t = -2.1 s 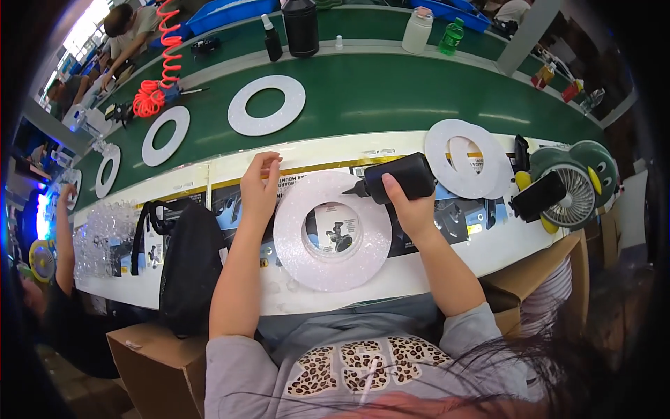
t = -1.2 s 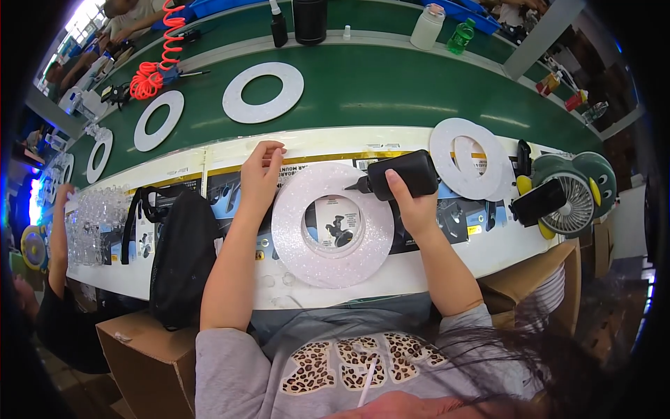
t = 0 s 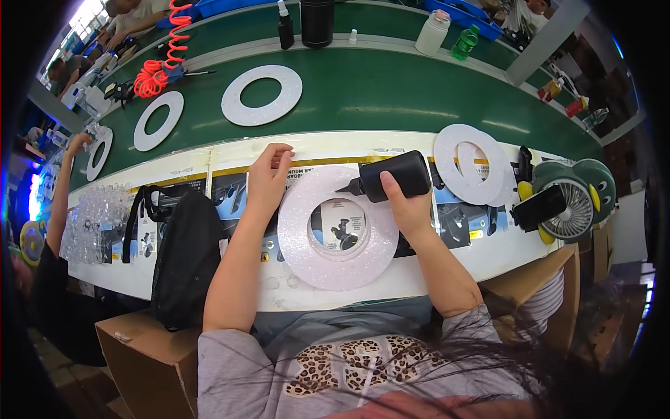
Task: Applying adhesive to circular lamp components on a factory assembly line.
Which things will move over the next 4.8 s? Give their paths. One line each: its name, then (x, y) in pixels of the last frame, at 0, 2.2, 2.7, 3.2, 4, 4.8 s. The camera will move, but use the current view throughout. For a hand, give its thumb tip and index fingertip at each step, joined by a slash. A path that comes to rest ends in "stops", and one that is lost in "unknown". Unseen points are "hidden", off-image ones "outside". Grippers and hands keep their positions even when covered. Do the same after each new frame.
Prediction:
black glue bottle with nozzle: (392, 177) (405, 166) (406, 167) (411, 166) (392, 166) (395, 166)
right hand: (380, 177)/(383, 169) (399, 163)/(399, 158) (399, 163)/(400, 158) (403, 162)/(404, 157) (382, 167)/(383, 159) (387, 166)/(387, 163)

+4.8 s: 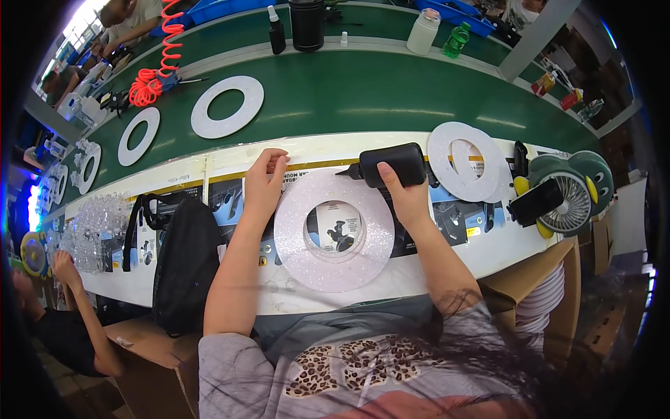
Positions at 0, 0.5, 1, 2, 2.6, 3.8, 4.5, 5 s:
black glue bottle with nozzle: (388, 167) (411, 168) (414, 174) (410, 173) (429, 164) (420, 174) (409, 178) (408, 177)
right hand: (379, 167)/(380, 164) (405, 164)/(408, 155) (405, 169)/(404, 167) (400, 170)/(401, 164) (419, 160)/(419, 152) (414, 166)/(411, 161) (398, 177)/(398, 170) (397, 177)/(397, 167)

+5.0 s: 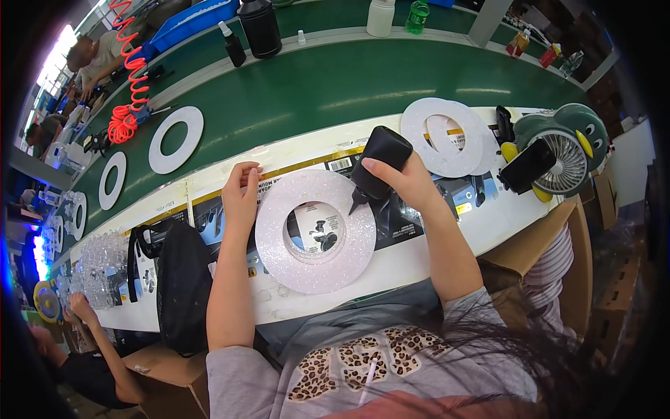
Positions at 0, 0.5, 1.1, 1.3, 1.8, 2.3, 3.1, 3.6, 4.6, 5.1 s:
black glue bottle with nozzle: (380, 164) (401, 154) (399, 154) (396, 153) (417, 162) (411, 227) (406, 224) (399, 253) (388, 256) (409, 263)
right hand: (368, 166)/(368, 156) (390, 148)/(389, 137) (387, 148)/(386, 140) (384, 148)/(384, 143) (401, 163)/(406, 149) (396, 231)/(399, 217) (392, 225)/(394, 216) (383, 258)/(387, 242) (368, 264)/(372, 249) (396, 274)/(407, 241)

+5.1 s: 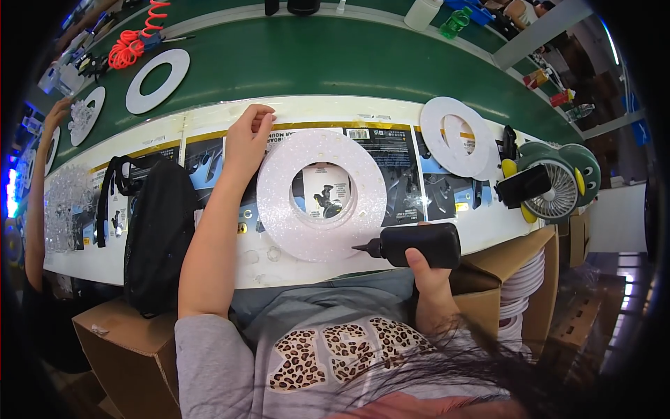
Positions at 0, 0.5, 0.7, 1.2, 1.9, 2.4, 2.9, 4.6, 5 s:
black glue bottle with nozzle: (416, 245) (414, 248) (414, 247) (435, 243) (436, 230) (438, 229) (443, 209) (431, 194) (429, 200)
right hand: (401, 253)/(416, 223) (401, 254)/(409, 236) (400, 261)/(408, 230) (427, 250)/(435, 225) (433, 227)/(435, 216) (435, 225)/(436, 216) (456, 202)/(445, 189) (445, 187)/(426, 204) (436, 195)/(430, 184)

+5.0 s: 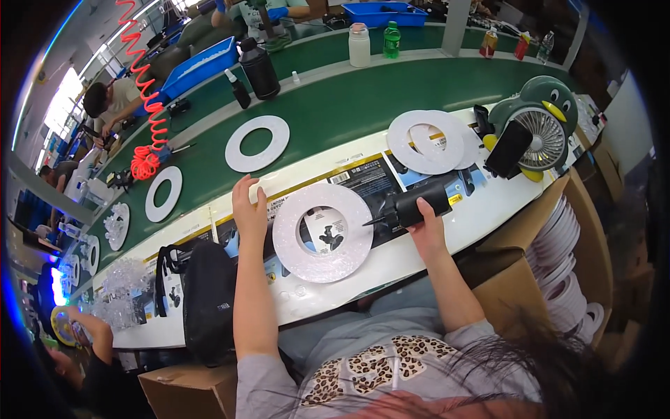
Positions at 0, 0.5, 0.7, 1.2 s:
black glue bottle with nozzle: (417, 206) (394, 185) (379, 182) (367, 181)
right hand: (420, 200)/(413, 193) (388, 184)/(382, 158) (370, 183)/(366, 155) (356, 181)/(361, 156)

